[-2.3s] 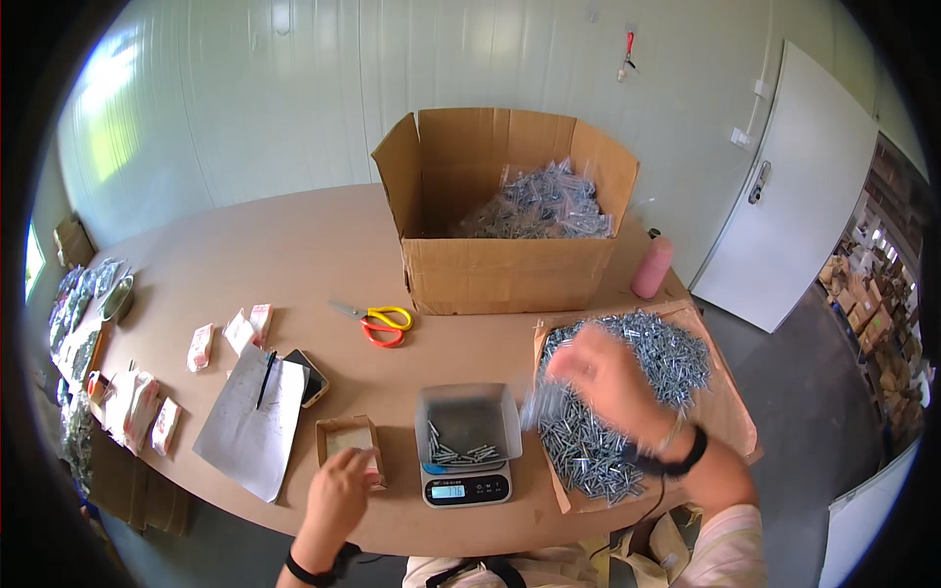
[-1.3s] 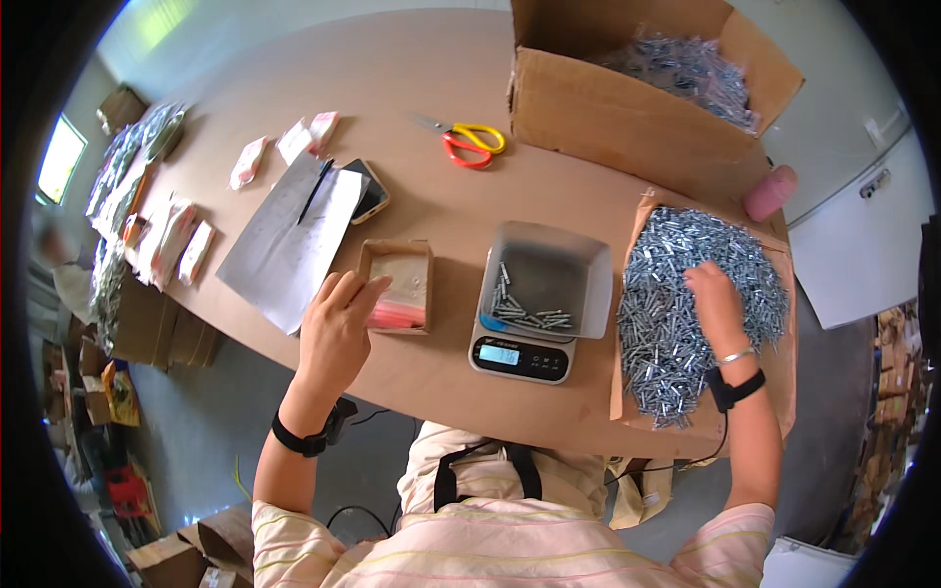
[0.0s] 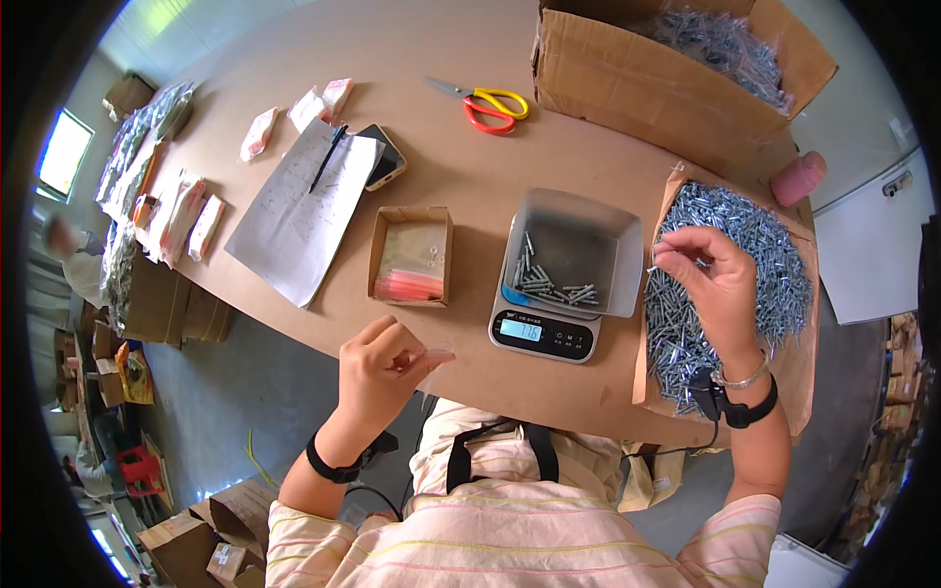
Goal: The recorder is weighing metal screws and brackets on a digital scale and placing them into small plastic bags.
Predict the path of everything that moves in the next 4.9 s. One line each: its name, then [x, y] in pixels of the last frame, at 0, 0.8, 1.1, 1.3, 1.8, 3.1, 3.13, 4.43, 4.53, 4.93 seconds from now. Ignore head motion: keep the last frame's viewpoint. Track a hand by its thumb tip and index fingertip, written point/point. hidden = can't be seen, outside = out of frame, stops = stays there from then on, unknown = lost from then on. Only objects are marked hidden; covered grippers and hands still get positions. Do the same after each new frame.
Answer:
small clear zip bag: [435, 360] [471, 372] [464, 377] [476, 384] hidden hidden hidden hidden hidden hidden
pinch of silver screws: [657, 256] [629, 282] [704, 243] hidden hidden hidden hidden hidden hidden hidden
left hand: [434, 355]/[426, 348] [488, 375]/[474, 360] [486, 380]/[468, 368] [497, 394]/[482, 378] [511, 424]/[518, 395] [528, 402]/[520, 386] [528, 402]/[521, 385] [528, 399]/[515, 392] [528, 402]/[518, 390] [531, 407]/[518, 393]
right hand: [661, 260]/[664, 241] [636, 280]/[635, 268] [695, 257]/[698, 244] [638, 339]/[650, 319] [504, 446]/[501, 428] [516, 407]/[513, 403] [517, 406]/[513, 402] [542, 418]/[542, 404] [540, 420]/[540, 406] [576, 487]/[558, 467]

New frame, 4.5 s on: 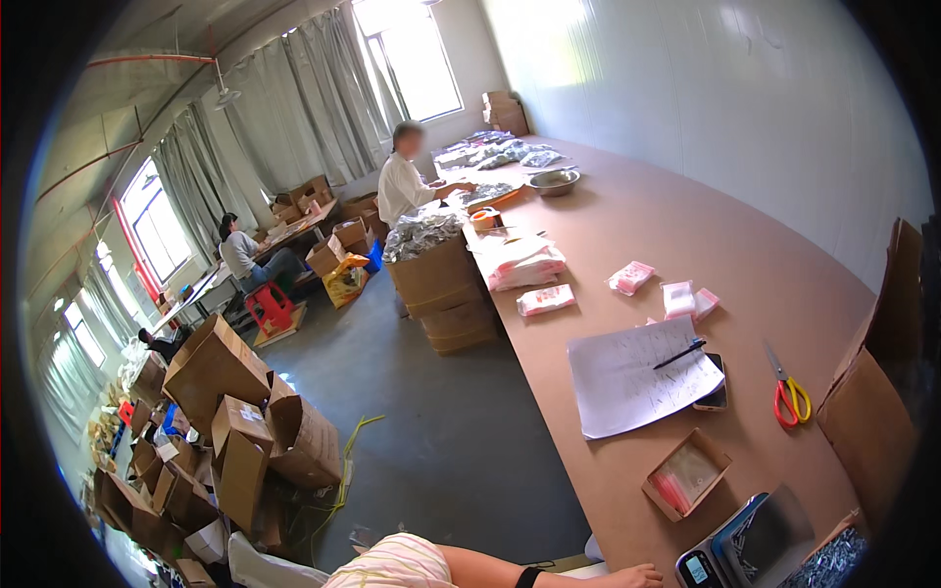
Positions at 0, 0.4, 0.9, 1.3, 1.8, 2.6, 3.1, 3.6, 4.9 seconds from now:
translucent plastic weighing tray: [770, 541] [770, 541] [770, 541] [770, 541] [770, 541] [741, 536] [724, 517] [723, 528] hidden
small clear zip bag: hidden hidden hidden hidden [653, 549] [680, 549] [684, 554] [678, 549] [649, 538]
batch of silver screws: [741, 553] [741, 553] [741, 553] [741, 553] [741, 553] [735, 542] [706, 534] hidden hidden
left hand: outside outside outside [663, 575]/[660, 568] [657, 555]/[657, 549] [683, 559]/[678, 547] [692, 563]/[686, 546] [688, 558]/[683, 544] [635, 533]/[657, 527]
right hand: outside outside outside outside [817, 574]/[815, 568] [761, 546]/[821, 504] [722, 543]/[780, 486] [697, 585]/[757, 537] unknown

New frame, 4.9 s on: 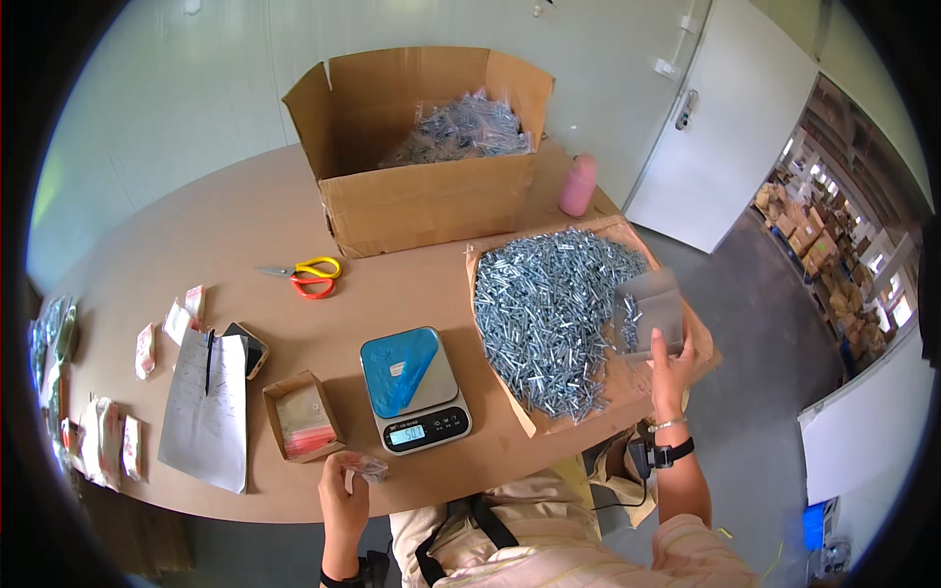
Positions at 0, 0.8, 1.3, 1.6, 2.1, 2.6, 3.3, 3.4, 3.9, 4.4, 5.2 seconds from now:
translucent plastic weighing tray: [647, 315] [646, 293] [424, 356] [401, 356] stops
small clear zip bag: [366, 467] [371, 472] [386, 473] [435, 480] [442, 470] [446, 470] [473, 332] [471, 212] hidden hidden hidden
small clear zip bag: hidden hidden hidden hidden hidden hidden hidden hidden hidden [302, 409] [345, 465]
batch of silver screws: [629, 322] [619, 304] [426, 387] [401, 385] stops
left hand: [356, 479]/[355, 459] [353, 474]/[357, 461] [373, 479]/[376, 472] [416, 483]/[423, 474] [423, 484]/[421, 478] [440, 482]/[439, 476] [342, 444]/[322, 403] [322, 441]/[310, 405] [311, 443]/[321, 437] [305, 430]/[304, 419] [346, 476]/[336, 476]
right hand: [657, 330]/[677, 317] [659, 308]/[681, 290] [465, 315]/[463, 329] [439, 445]/[433, 407] [467, 469]/[466, 464] [461, 476]/[457, 468] [475, 298]/[482, 296] [484, 189]/[492, 186] [513, 256]/[516, 245] [548, 305]/[544, 302] [536, 332]/[533, 325]

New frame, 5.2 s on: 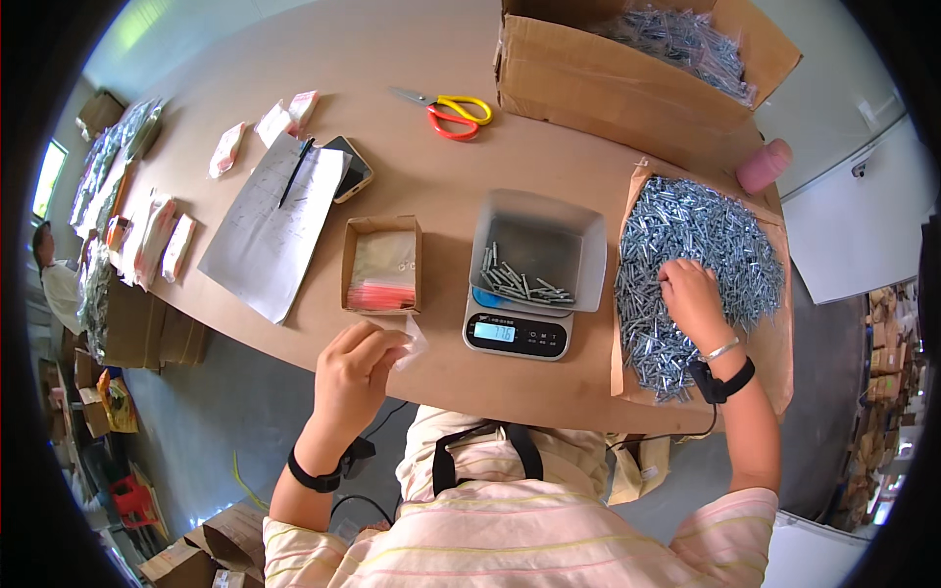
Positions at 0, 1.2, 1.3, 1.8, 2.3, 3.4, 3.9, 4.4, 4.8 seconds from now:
small clear zip bag: [409, 343] [415, 360] [416, 359] [425, 335] [449, 332] hidden hidden hidden hidden
left hand: [404, 355]/[393, 352] [424, 369]/[421, 310] [422, 367]/[419, 307] [440, 349]/[429, 285] [454, 348]/[441, 283] [494, 423]/[495, 396] [500, 407]/[501, 381] [503, 417]/[504, 385] [496, 402]/[496, 376]
right hand: [663, 286]/[665, 278] [572, 319]/[546, 301] [583, 292]/[562, 281] [589, 215]/[588, 215] [593, 316]/[598, 265] [483, 439]/[484, 429] [493, 422]/[493, 402] [498, 425]/[498, 408] [499, 427]/[491, 406]

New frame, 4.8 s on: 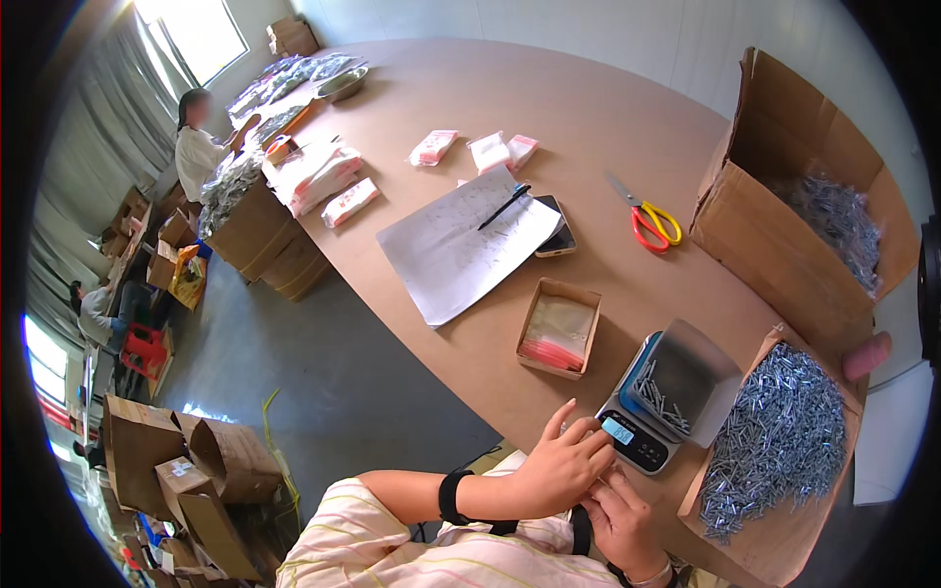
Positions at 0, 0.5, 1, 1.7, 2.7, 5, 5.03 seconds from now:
translucent plastic weighing tray: [685, 384] [685, 384] [685, 384] [685, 384] [679, 377] [770, 485] [779, 501]
small clear zip bag: hidden [578, 444] [587, 410] hidden [565, 405] [548, 401] [549, 404]
left hand: [591, 479]/[605, 458] [576, 452]/[578, 442] [586, 409]/[578, 401] [599, 489]/[604, 470] [581, 409]/[569, 402] [555, 413]/[553, 376] [547, 413]/[551, 378]
right hand: [584, 501]/[588, 481] [605, 495]/[606, 478] [643, 494]/[641, 480] [584, 498]/[596, 489] [713, 389]/[709, 379] [792, 527]/[785, 501] [796, 540]/[789, 513]

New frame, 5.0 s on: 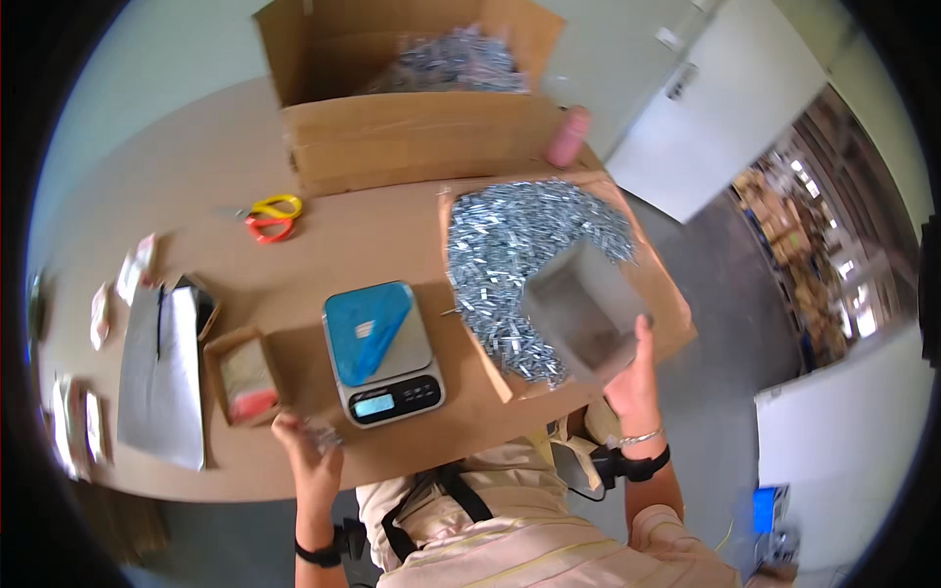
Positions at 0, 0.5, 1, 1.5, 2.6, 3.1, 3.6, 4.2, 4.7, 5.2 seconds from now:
translucent plastic weighing tray: [585, 313] [623, 256] [650, 263] [399, 310] stops
small clear zip bag: [324, 437] [315, 442] [315, 442] [360, 456] [429, 441] [431, 448] [472, 47] hidden hidden hidden
batch of silver screws: hidden hidden [622, 248] [371, 325] stops
left hand: [331, 444]/[303, 418] [303, 445]/[297, 424] [299, 450]/[294, 429] [342, 471]/[353, 455] [416, 460]/[414, 455] [424, 459]/[424, 453] [264, 426]/[252, 397] [259, 403]/[262, 386] [255, 392]/[253, 387] [242, 389]/[234, 396]
right hand: [645, 318]/[613, 306] [604, 273]/[643, 257] [673, 280]/[665, 278] [441, 287]/[427, 288] [453, 449]/[450, 441] [443, 452]/[438, 444] [505, 50]/[511, 41] [385, 333]/[376, 305] [395, 322]/[397, 313] [546, 251]/[547, 226]

